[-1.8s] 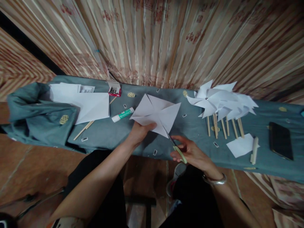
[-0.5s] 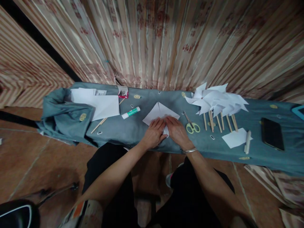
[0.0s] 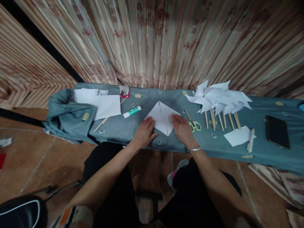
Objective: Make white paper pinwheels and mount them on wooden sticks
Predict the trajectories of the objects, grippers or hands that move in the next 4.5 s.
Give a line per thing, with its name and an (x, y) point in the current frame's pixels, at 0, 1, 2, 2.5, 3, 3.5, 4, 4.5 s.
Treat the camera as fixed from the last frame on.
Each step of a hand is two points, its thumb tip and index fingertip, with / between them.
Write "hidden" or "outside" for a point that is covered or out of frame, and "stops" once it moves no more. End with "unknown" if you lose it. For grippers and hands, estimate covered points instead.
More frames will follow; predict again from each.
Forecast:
green-handled scissors: (191, 122) (191, 122) (191, 122) (191, 122) (191, 120) (192, 125) (194, 122) (193, 130)
left hand: (157, 134)/(155, 122) (149, 133)/(149, 126) (152, 121)/(157, 114) (157, 126)/(162, 121) (163, 128)/(164, 121) (167, 133)/(170, 130) (170, 134)/(171, 130) (162, 132)/(164, 129)
right hand: (174, 123)/(171, 117) (174, 123)/(171, 117) (187, 117)/(184, 112) (173, 121)/(169, 114) (188, 118)/(191, 114) (193, 127)/(195, 124) (194, 123)/(194, 122) (194, 131)/(188, 128)

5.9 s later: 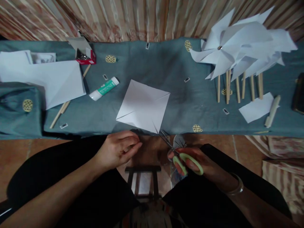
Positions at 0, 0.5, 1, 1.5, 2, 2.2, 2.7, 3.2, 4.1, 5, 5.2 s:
green-handled scissors: (178, 155) (173, 146) (175, 148) (178, 150) (174, 145) (174, 146) (174, 150) (172, 147) stops
left hand: (141, 142)/(140, 146) (148, 129)/(155, 134) (148, 129)/(150, 132) (148, 122)/(150, 131) (155, 130)/(153, 134) (156, 130)/(155, 135) (154, 130)/(157, 135) (155, 131)/(157, 136) (152, 132)/(156, 136) stops
right hand: (184, 163)/(169, 158) (180, 156)/(165, 151) (179, 156)/(170, 154) (191, 160)/(171, 156) (185, 153)/(167, 152) (185, 154)/(167, 154) (180, 160)/(165, 157) (176, 155)/(162, 153) (173, 156)/(163, 153) (169, 158)/(164, 154) (169, 160)/(165, 155)

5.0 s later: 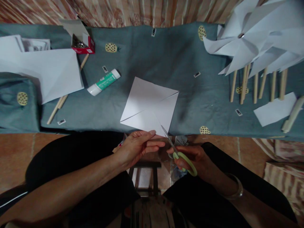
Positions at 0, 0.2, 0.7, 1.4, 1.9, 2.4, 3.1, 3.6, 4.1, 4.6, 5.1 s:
white paper square with diagonal slits: (150, 106) (149, 106) (150, 106) (150, 106) (150, 107) (150, 106) (151, 108) (154, 110) (152, 109) (146, 99) (147, 99)
green-handled scissors: (176, 151) (175, 151) (176, 149) (174, 146) (174, 145) (174, 146) (208, 162) (215, 103) (206, 98) (205, 92) (205, 92)
left hand: (154, 133)/(160, 137) (154, 133)/(161, 137) (155, 133)/(162, 138) (155, 134)/(162, 138) (155, 134)/(162, 138) (156, 134)/(163, 138) (156, 132)/(165, 138) (175, 155)/(184, 148) (153, 136)/(164, 122) (160, 131)/(159, 106) (152, 122)/(150, 102)
right hand: (173, 162)/(166, 157) (172, 164)/(168, 158) (174, 160)/(166, 156) (171, 158)/(165, 154) (170, 160)/(167, 154) (169, 159)/(167, 153) (218, 183)/(197, 169) (202, 110)/(216, 96) (193, 103)/(192, 89) (158, 97)/(156, 81) (154, 101)/(152, 86)

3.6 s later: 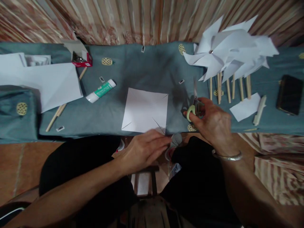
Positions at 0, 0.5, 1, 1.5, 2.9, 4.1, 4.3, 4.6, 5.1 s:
white paper square with diagonal slits: (145, 111) (145, 111) (142, 105) stops
green-handled scissors: (195, 104) (185, 101) stops
green and white glue stick: (102, 91) (102, 91) (102, 91) (102, 91) (111, 89) (168, 91) (170, 89) (168, 90) (160, 92)
white glue stick cap: (92, 98) (92, 98) (92, 98) (92, 98) (97, 96) (102, 98) stops
left hand: (166, 149)/(174, 143) (148, 135)/(156, 123) (154, 131)/(152, 109) (146, 124)/(144, 106) (101, 100)/(102, 90) (109, 101)/(107, 84) (134, 116)/(140, 103) (150, 126)/(153, 109) (151, 126)/(152, 109)
right hand: (188, 111)/(198, 99) (178, 105)/(177, 94) (150, 101)/(147, 89) (147, 105)/(144, 93) (148, 100)/(149, 90) (166, 84)/(164, 87) (168, 83)/(165, 85) (162, 87)/(160, 90) (147, 96)/(153, 97)

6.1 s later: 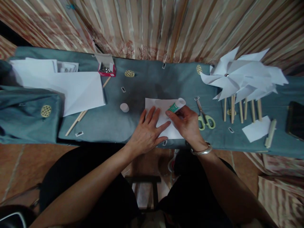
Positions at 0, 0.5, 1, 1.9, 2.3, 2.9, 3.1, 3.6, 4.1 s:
green and white glue stick: (175, 107) (172, 107) (169, 110) (170, 115) (173, 116) (176, 114) (177, 113) (176, 111) (176, 108)
right hand: (167, 112)/(170, 112) (164, 113)/(166, 113) (162, 116)/(165, 115) (166, 121)/(166, 119) (167, 122)/(167, 118) (169, 120)/(170, 118) (170, 119)/(170, 115) (170, 117)/(172, 115) (168, 114)/(171, 113)

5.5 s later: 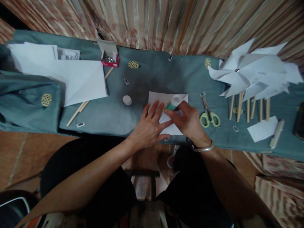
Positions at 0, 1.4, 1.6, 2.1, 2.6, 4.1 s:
green and white glue stick: (173, 104) (206, 98) (204, 99) (190, 103) (178, 110) (153, 106)
white glue stick cap: (127, 100) (127, 100) (130, 101) (139, 103) (154, 110) (139, 110)
left hand: (171, 138)/(172, 122) (171, 139)/(174, 112) (151, 116)/(153, 93) (142, 107)/(140, 97) (158, 115)/(155, 106) (148, 111)/(147, 102)
right hand: (166, 110)/(169, 111) (203, 98)/(202, 96) (204, 98)/(200, 97) (193, 103)/(189, 103) (181, 111)/(179, 108) (168, 116)/(169, 107)

